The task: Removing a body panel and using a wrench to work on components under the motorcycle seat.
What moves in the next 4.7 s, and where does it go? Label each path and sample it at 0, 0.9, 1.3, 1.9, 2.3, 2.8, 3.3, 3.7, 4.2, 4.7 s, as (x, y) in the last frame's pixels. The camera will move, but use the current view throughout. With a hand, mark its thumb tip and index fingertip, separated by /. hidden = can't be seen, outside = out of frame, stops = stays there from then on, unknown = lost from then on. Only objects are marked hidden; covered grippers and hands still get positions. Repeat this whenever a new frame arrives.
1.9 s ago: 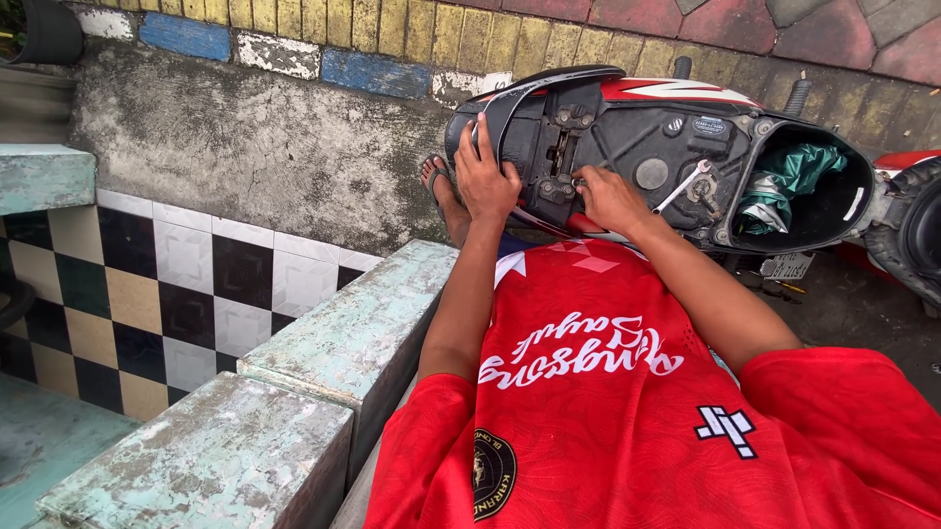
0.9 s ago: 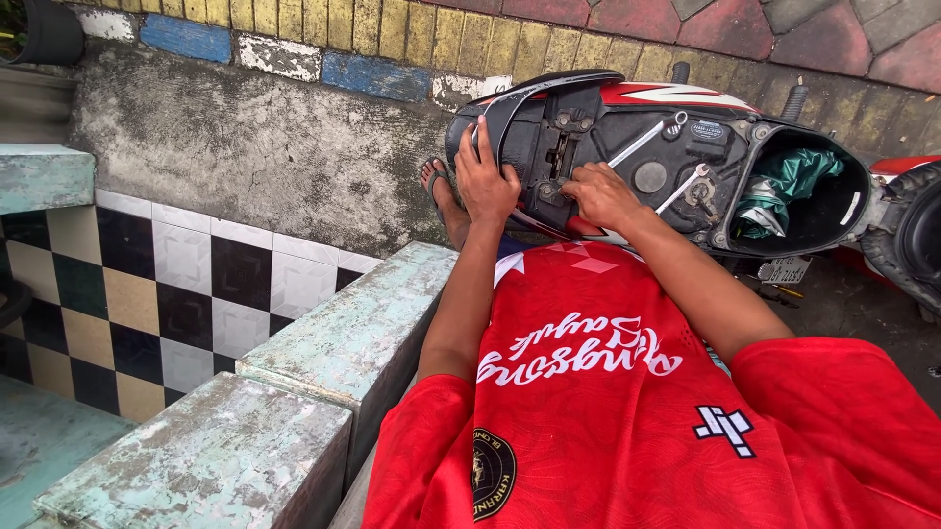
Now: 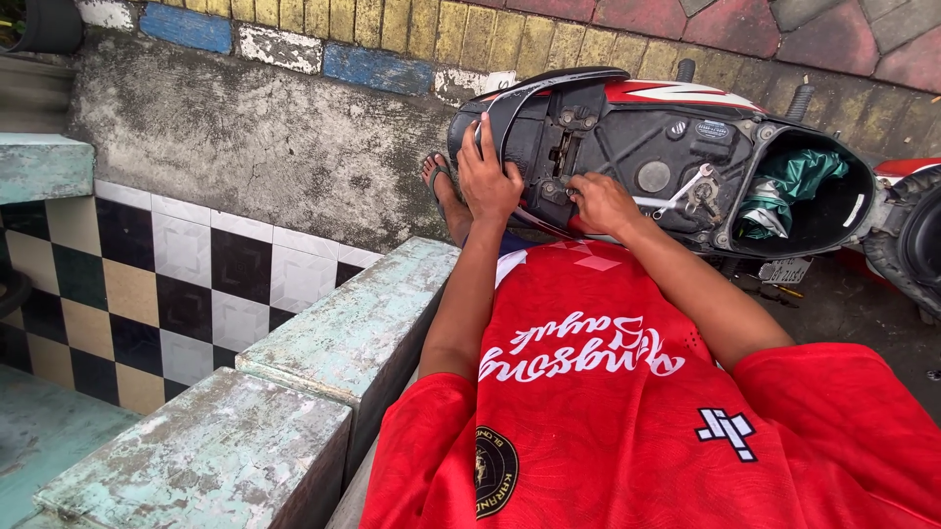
long silver ring wrench: (632, 200) (630, 215) (637, 184) (632, 214) (636, 198) (627, 219) (632, 220) (632, 200) (629, 219) (633, 158)

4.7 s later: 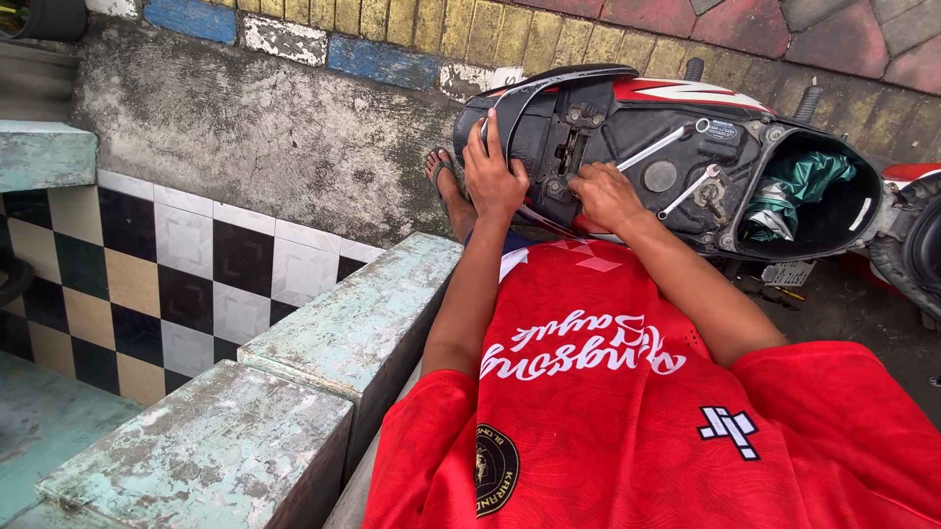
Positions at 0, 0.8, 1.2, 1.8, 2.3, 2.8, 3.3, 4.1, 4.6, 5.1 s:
long silver ring wrench: (641, 156) (640, 183) (644, 188) (635, 217) (644, 182) (636, 212) (646, 183) (633, 210) stops

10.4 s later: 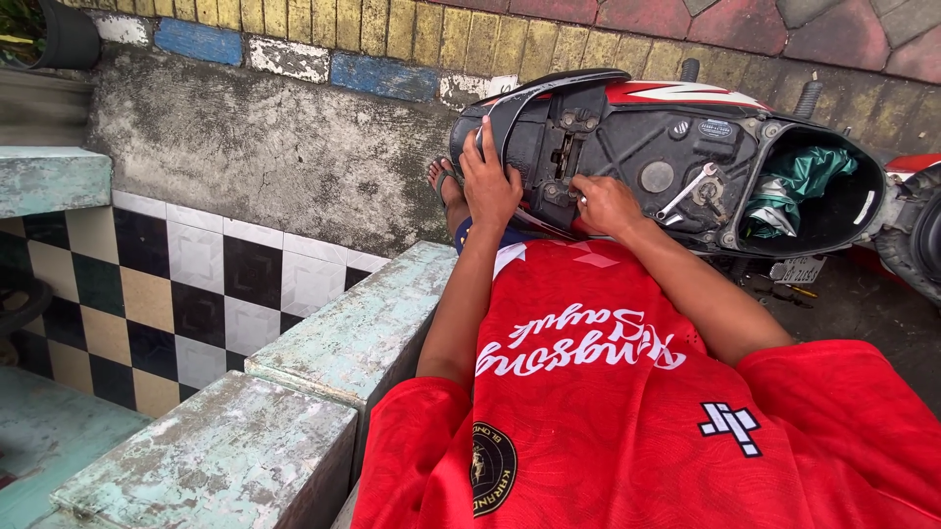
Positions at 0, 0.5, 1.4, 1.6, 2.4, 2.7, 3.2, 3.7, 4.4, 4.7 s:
long silver ring wrench: (629, 213) (628, 212) (628, 214) (628, 215) (630, 215) (647, 214) (735, 233) (713, 231) (714, 234) (707, 199)
right hand: (579, 201)/(578, 191) (575, 202)/(579, 190) (576, 203)/(574, 191) (577, 201)/(576, 188) (579, 201)/(578, 190) (599, 192)/(602, 181) (709, 206)/(716, 197) (691, 206)/(698, 200) (711, 171)/(713, 170) (731, 138)/(703, 160)

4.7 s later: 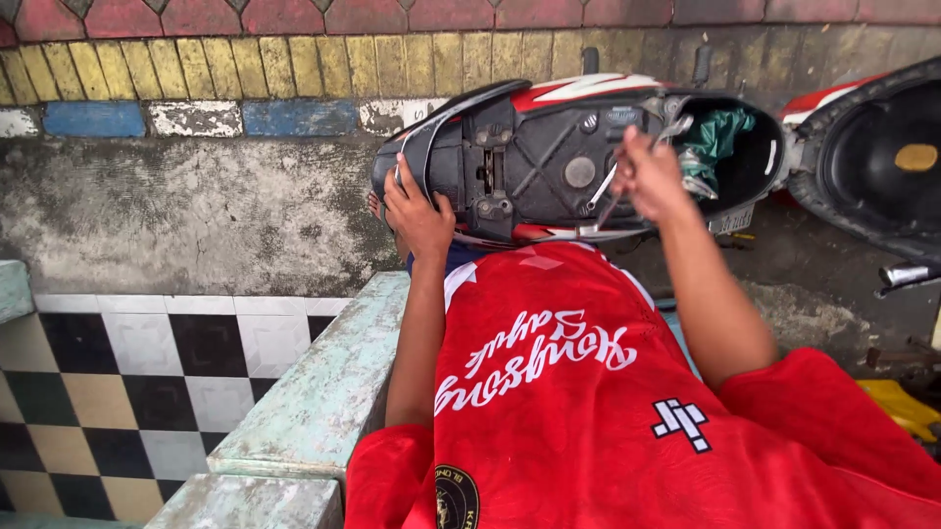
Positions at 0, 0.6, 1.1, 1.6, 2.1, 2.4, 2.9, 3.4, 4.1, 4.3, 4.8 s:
long silver ring wrench: (629, 182) (557, 215) (553, 202) (550, 201) (548, 193) stops
left hand: (432, 189)/(398, 150) (432, 192)/(396, 152) (429, 192)/(395, 152) (428, 191)/(394, 153) (430, 191)/(396, 153) (430, 191)/(395, 153) (431, 191)/(395, 153) (493, 213)/(492, 192) (499, 206)/(488, 202) stops
right hand: (636, 121)/(617, 146) (517, 209)/(518, 206) (519, 197)/(513, 192) (514, 202)/(510, 197) (512, 199)/(509, 195) (512, 199)/(510, 196) (510, 201)/(509, 198) (506, 201)/(504, 199) (605, 141)/(608, 139) (635, 138)/(625, 147) (618, 132)/(599, 139)

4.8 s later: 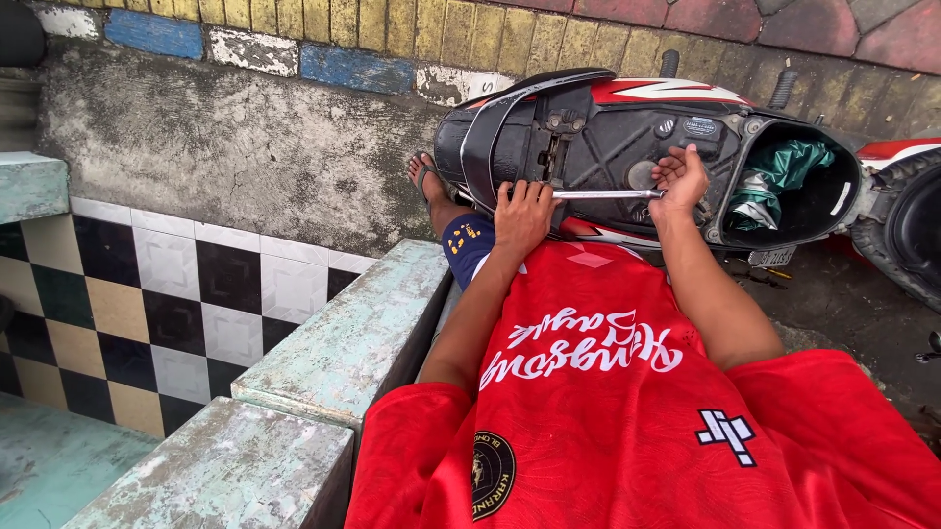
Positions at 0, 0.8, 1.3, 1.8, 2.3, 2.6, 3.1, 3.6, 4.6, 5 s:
long silver ring wrench: (606, 194) (603, 192) (603, 194) (604, 196) (574, 133) (565, 135) (566, 135) (600, 140) (651, 206) (635, 189)
left hand: (558, 198)/(547, 191) (556, 200)/(549, 187) (492, 142)/(469, 115) (497, 145)/(472, 115) (500, 143)/(475, 116) (498, 144)/(475, 118) (499, 144)/(474, 116) (500, 148)/(474, 118) (541, 192)/(542, 190) (539, 188)/(542, 194)
right hand: (694, 145)/(672, 149) (687, 142)/(665, 146) (687, 143)/(666, 147) (689, 144)/(666, 154) (599, 10)/(589, 36) (577, 33)/(579, 45) (573, 90)/(576, 77) (622, 85)/(618, 76) (702, 174)/(695, 168) (678, 165)/(666, 161)

